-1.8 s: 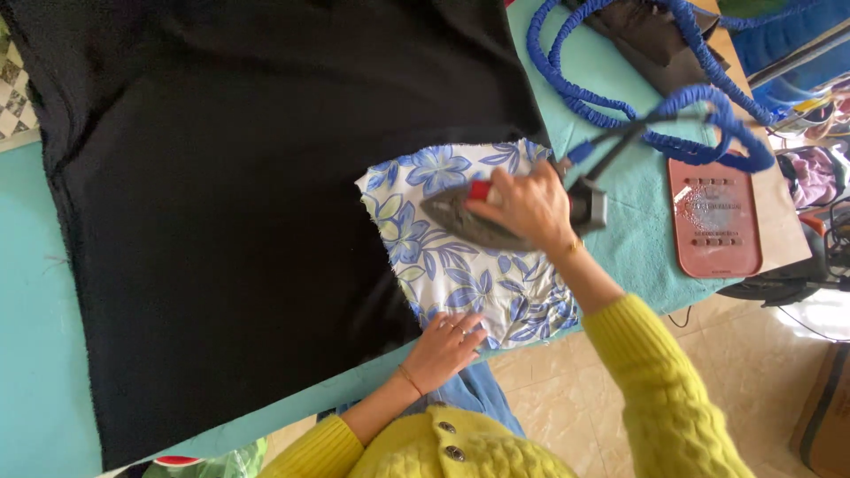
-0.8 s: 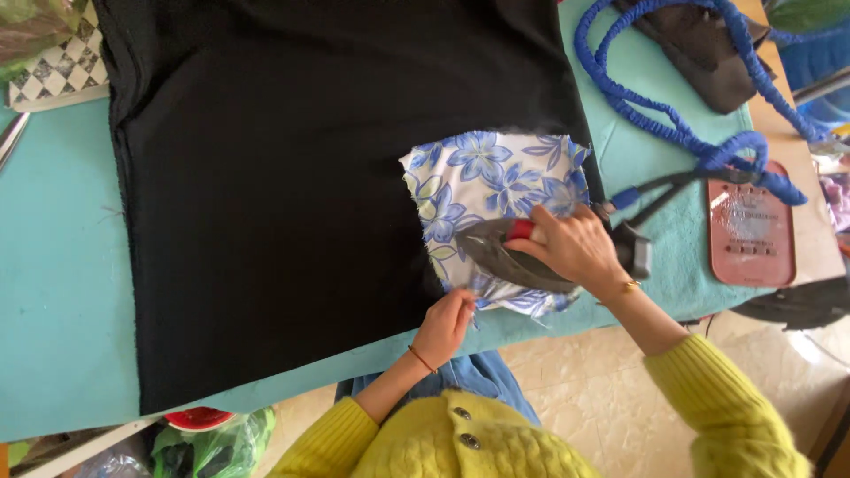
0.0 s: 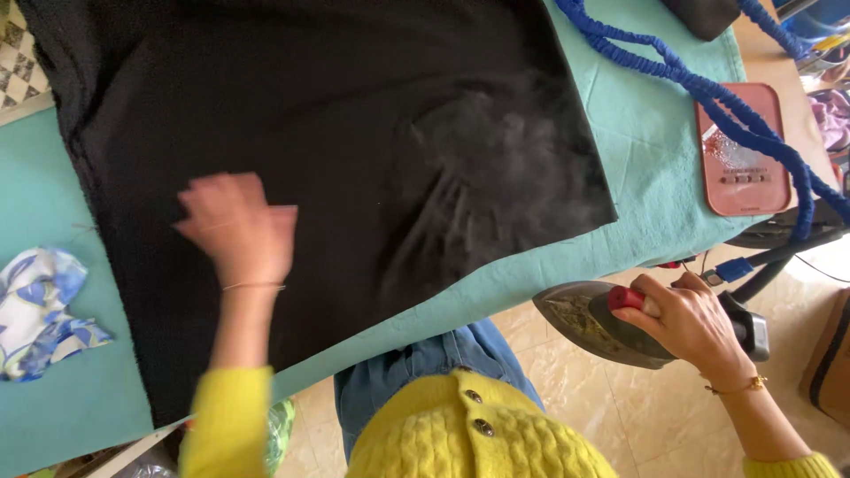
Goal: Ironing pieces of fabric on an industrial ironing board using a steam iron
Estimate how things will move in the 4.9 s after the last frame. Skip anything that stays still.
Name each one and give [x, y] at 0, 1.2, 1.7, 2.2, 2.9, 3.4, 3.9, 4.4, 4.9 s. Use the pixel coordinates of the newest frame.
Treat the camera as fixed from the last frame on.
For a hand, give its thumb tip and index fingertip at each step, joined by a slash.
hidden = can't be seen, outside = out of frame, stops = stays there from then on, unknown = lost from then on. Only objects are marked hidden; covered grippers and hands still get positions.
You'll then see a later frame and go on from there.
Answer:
steam iron with red handle cap and blue hose: [637, 325] [658, 341] [653, 343] [539, 227] [416, 180] [435, 212] [415, 209] [391, 166] [469, 240]
left hand: [283, 216]/[247, 188] [602, 188]/[624, 181] [593, 218]/[618, 197] [484, 311]/[478, 264] [483, 320]/[482, 274] [480, 332]/[476, 297] [483, 328]/[477, 294] [473, 339]/[469, 309] [460, 343]/[470, 330]
right hand: [620, 313]/[640, 296] [638, 344]/[660, 326] [640, 349]/[659, 329] [522, 245]/[532, 201] [382, 181]/[399, 151] [407, 223]/[429, 192] [382, 209]/[401, 181] [349, 160]/[377, 132] [441, 273]/[460, 235]

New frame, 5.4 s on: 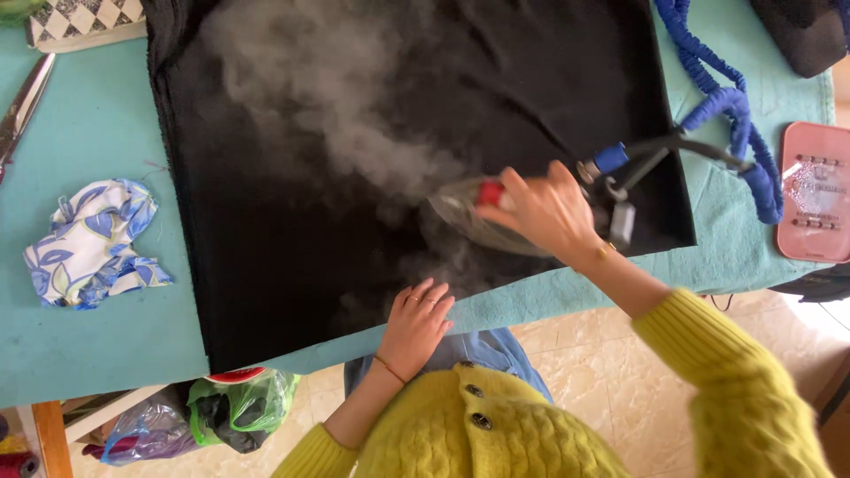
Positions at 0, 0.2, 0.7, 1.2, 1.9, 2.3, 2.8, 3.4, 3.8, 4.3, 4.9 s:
steam iron with red handle cap and blue hose: [518, 215] [486, 167] [502, 229] [507, 246] [439, 180] [471, 253] [456, 241] [435, 172] [454, 261] [452, 204] [459, 257]
left hand: [451, 322]/[451, 298] [452, 322]/[451, 299] [443, 306]/[443, 288] [380, 263]/[351, 230] [373, 263]/[339, 232] [293, 271]/[249, 250] [360, 276]/[328, 239] [347, 286]/[314, 251] [339, 281]/[304, 248] [346, 274]/[311, 240] [346, 273]/[312, 240]
right hand: [478, 214]/[510, 186] [436, 154]/[478, 128] [459, 231]/[486, 198] [469, 250]/[494, 219] [399, 156]/[433, 143] [438, 241]/[472, 228] [425, 219]/[462, 204] [396, 130]/[435, 132] [417, 243]/[455, 234] [414, 181]/[455, 171] [420, 269]/[453, 244]

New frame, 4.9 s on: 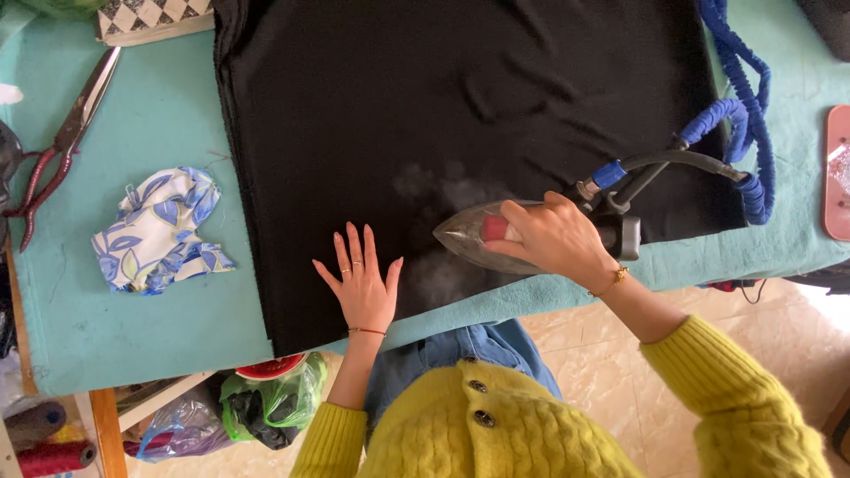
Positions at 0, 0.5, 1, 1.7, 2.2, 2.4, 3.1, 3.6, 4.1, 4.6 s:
steam iron with red handle cap and blue hose: [525, 238] [525, 239] [588, 282] [711, 193] [695, 83] [700, 68] [716, 181] [687, 75] [692, 113] [713, 170]
left hand: [401, 260]/[369, 227] [391, 257]/[363, 228] [421, 238]/[397, 210] [589, 285]/[597, 235] [602, 266]/[596, 242] [603, 264]/[596, 239] [611, 267]/[624, 221] [615, 264]/[618, 216] [618, 254]/[619, 231] [611, 278]/[633, 222]
right hand: [485, 250]/[517, 225] [495, 250]/[507, 220] [562, 282]/[572, 265] [731, 151]/[723, 152] [709, 17]/[720, 41] outside/[727, 22] [717, 130]/[736, 149] [690, 12]/[719, 32] [697, 60]/[720, 78] [710, 121]/[735, 141]

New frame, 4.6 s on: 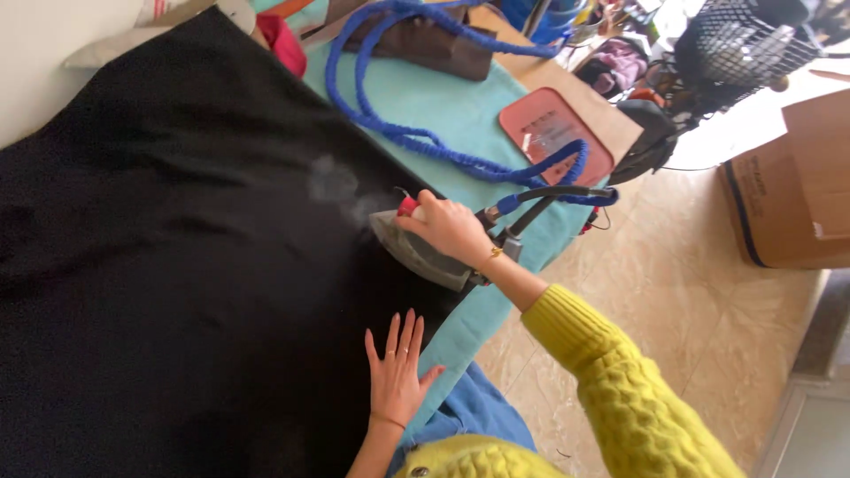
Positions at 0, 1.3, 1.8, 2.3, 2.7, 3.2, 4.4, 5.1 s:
steam iron with red handle cap and blue hose: [432, 247] [403, 196] [419, 228] [426, 265] [324, 217] [298, 199] [376, 202] [448, 274]
left hand: [443, 365]/[419, 316] [446, 372]/[427, 324] [446, 365]/[426, 326] [446, 359]/[427, 327] [448, 361]/[428, 331] [447, 361]/[430, 337] [431, 368]/[409, 329] [443, 391]/[432, 376]
right hand: [397, 221]/[429, 216] [375, 174]/[383, 166] [382, 207]/[411, 195] [390, 256]/[418, 237] [276, 207]/[307, 184] [244, 179]/[285, 168] [337, 180]/[368, 168] [426, 292]/[441, 260]

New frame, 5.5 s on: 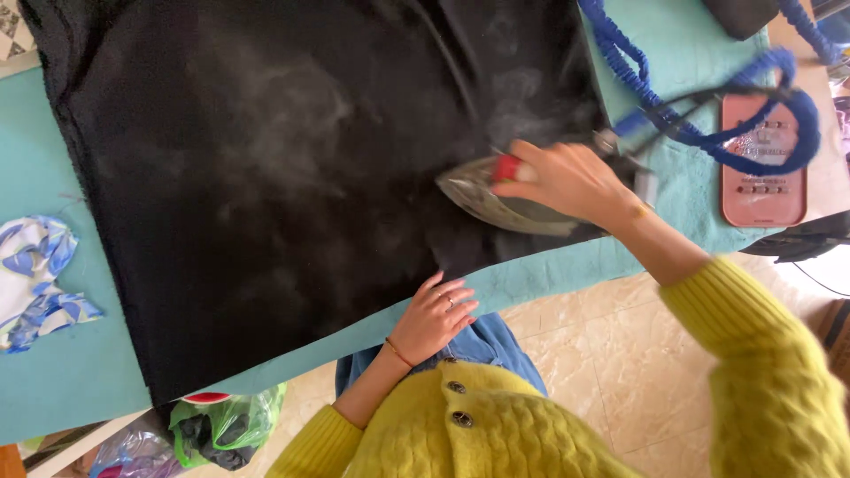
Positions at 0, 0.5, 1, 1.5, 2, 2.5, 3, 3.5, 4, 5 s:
steam iron with red handle cap and blue hose: [529, 195] [438, 182] [466, 245] [390, 196] [399, 252] [386, 257] [390, 263] [398, 276] [396, 279] [403, 276]
left hand: [477, 315]/[475, 303] [455, 321]/[456, 305] [413, 317]/[420, 302] [409, 337]/[419, 318] [394, 354]/[406, 342] [402, 358]/[394, 349] [400, 373]/[396, 350] [426, 371]/[424, 357] [409, 366]/[404, 356] [294, 262]/[261, 236]
right hand: [496, 196]/[520, 164] [395, 192]/[404, 150] [426, 270]/[447, 230] [334, 190]/[370, 169] [347, 276]/[373, 235] [352, 282]/[365, 238] [358, 282]/[375, 241] [369, 299]/[380, 262] [371, 299]/[378, 265] [387, 299]/[391, 261]

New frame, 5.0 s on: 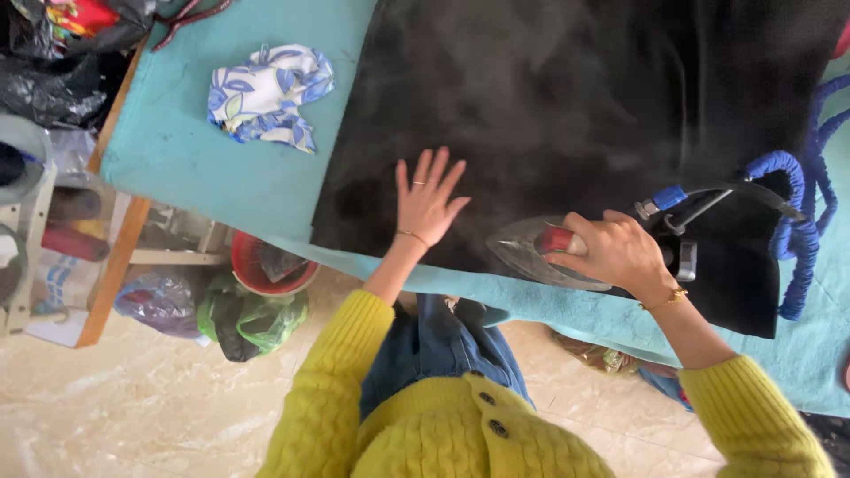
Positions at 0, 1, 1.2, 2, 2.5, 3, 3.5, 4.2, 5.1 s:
steam iron with red handle cap and blue hose: [578, 252] [574, 237] [577, 219] [552, 201] [544, 220] [542, 223] [500, 228] [484, 230] [485, 233]
white and blue floral cloth: [268, 96] [268, 96] [268, 96] [268, 96] [268, 96] [268, 96] [268, 96] [268, 96] [231, 67]
left hand: [466, 199]/[460, 163] [347, 155]/[334, 120] [345, 154]/[332, 120] [344, 158]/[330, 123] [343, 159]/[330, 125] [344, 158]/[331, 125] [344, 156]/[332, 125] [335, 153]/[330, 125] [249, 96]/[237, 81]
right hand: [550, 264]/[574, 235] [544, 228]/[592, 232] [553, 191]/[599, 203] [517, 188]/[564, 179] [505, 219]/[552, 207] [505, 219]/[551, 208] [459, 225]/[504, 215] [445, 226]/[487, 216] [447, 232]/[491, 221]

